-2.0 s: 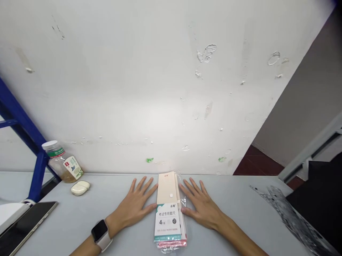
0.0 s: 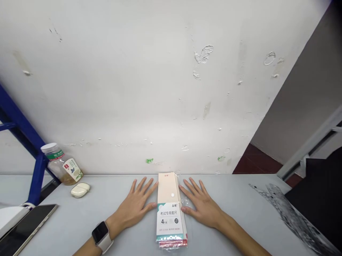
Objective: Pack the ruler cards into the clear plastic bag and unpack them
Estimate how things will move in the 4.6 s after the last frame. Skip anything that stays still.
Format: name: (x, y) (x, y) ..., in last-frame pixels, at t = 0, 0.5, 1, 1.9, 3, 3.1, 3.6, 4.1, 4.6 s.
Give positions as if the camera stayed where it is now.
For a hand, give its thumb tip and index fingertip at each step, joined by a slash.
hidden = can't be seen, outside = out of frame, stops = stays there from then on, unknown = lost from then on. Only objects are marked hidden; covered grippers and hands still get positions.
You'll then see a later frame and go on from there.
teal ruler card: (169, 203) (169, 203) (169, 203) (166, 200) (192, 199) (198, 200) (202, 216) stops
clear plastic bag: (170, 208) (170, 208) (170, 208) (168, 205) (144, 209) (140, 208) (130, 223) stops
left hand: (156, 205)/(159, 183) (156, 207)/(159, 184) (158, 200)/(159, 189) (161, 203)/(159, 183) (142, 202)/(147, 186) (136, 203)/(142, 190) (140, 210)/(150, 193) (156, 222)/(163, 195) (157, 209)/(160, 189)

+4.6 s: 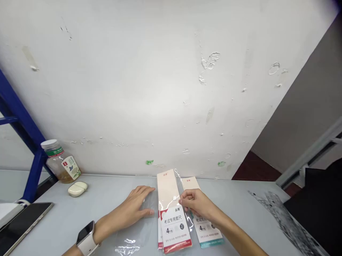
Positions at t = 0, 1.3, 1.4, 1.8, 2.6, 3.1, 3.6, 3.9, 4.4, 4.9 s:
red ruler card: (172, 208) (175, 206) (184, 207) (200, 208) (193, 202) stops
clear plastic bag: (174, 211) (156, 209) (147, 207) (135, 212) (139, 223) stops
left hand: (155, 212)/(159, 191) (151, 201)/(154, 188) (143, 200)/(148, 185) (129, 199)/(134, 179) (147, 201)/(151, 196) (150, 201)/(154, 194) (151, 213)/(154, 193) (153, 217)/(156, 194) stops
right hand: (178, 202)/(181, 206) (180, 200)/(187, 203) (188, 193)/(196, 200) (198, 195)/(208, 205) (198, 189)/(201, 191) (185, 200)/(183, 206) (183, 211)/(183, 191) (190, 213)/(188, 193) unknown

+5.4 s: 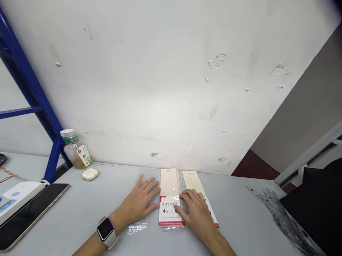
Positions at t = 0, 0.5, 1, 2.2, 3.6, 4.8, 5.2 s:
red ruler card: (170, 197) (173, 194) (170, 195) (190, 193) (197, 198) (197, 189) (197, 189)
clear plastic bag: (172, 200) (175, 198) (171, 199) (155, 194) (144, 204) (143, 214) (143, 214)
left hand: (160, 206)/(164, 191) (160, 199)/(164, 188) (161, 188)/(163, 182) (150, 184)/(154, 178) (148, 191)/(151, 185) (163, 211)/(165, 194) (161, 202)/(164, 192)
right hand: (179, 202)/(179, 201) (183, 196)/(183, 197) (180, 195)/(179, 204) (194, 186)/(198, 197) (197, 191)/(196, 182) (184, 201)/(182, 202) (179, 200)/(178, 201)

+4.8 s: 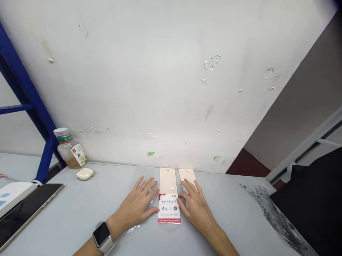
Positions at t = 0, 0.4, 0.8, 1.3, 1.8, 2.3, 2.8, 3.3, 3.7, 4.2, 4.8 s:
red ruler card: (169, 195) (168, 194) (163, 192) (174, 191) (185, 193) (194, 194) (181, 195) stops
clear plastic bag: (170, 198) (170, 197) (164, 196) (159, 196) (137, 198) (138, 200) (153, 198) (155, 200) stops
left hand: (159, 210)/(161, 193) (157, 201)/(160, 191) (156, 186)/(153, 185) (153, 188)/(155, 184) (136, 179)/(135, 181) (138, 182)/(136, 181) (149, 189)/(148, 184) (150, 193)/(150, 180) (152, 205)/(155, 182) (152, 205)/(156, 183) (152, 206)/(157, 184)
right hand: (180, 199)/(177, 200) (175, 198)/(174, 199) (174, 196)/(173, 202) (183, 190)/(184, 184) unknown

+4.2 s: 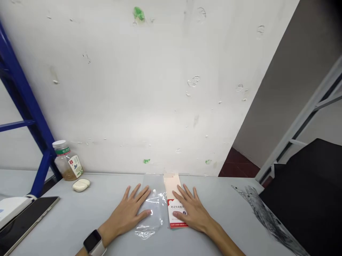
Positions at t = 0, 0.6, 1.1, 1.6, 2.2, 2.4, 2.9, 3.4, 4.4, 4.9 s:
red ruler card: (175, 199) (175, 199) (175, 199) (175, 199) (175, 199) (175, 200) (177, 198) (174, 208) (167, 211) (156, 216)
clear plastic bag: (152, 206) (152, 206) (152, 206) (152, 206) (152, 206) (152, 206) (153, 206) (151, 208) (154, 215) (153, 216)
left hand: (149, 212)/(153, 190) (149, 213)/(153, 191) (149, 212)/(153, 191) (149, 212)/(153, 191) (148, 210)/(156, 194) (148, 210)/(158, 197) (152, 199)/(157, 194) (152, 195)/(154, 198) (159, 205)/(163, 206) (162, 207)/(166, 209)

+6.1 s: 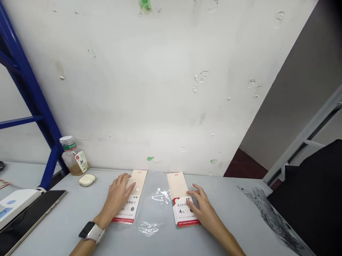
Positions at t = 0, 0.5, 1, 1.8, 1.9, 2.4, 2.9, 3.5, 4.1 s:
red ruler card: (181, 198) (181, 198) (187, 200) (180, 216) (179, 218) (177, 212) (180, 215) (175, 213) (162, 217)
clear plastic bag: (155, 203) (155, 203) (155, 205) (155, 211) (155, 213) (153, 216) (157, 216) stops
left hand: (134, 183)/(133, 178) (146, 197)/(145, 181) (157, 198)/(161, 192) (157, 196)/(160, 197) (158, 198)/(161, 198) (161, 202)/(164, 204) (161, 202)/(163, 202) (162, 205)/(165, 207) (164, 206)/(168, 206)
right hand: (189, 200)/(186, 194) (186, 216)/(185, 200) (191, 206)/(191, 199) unknown

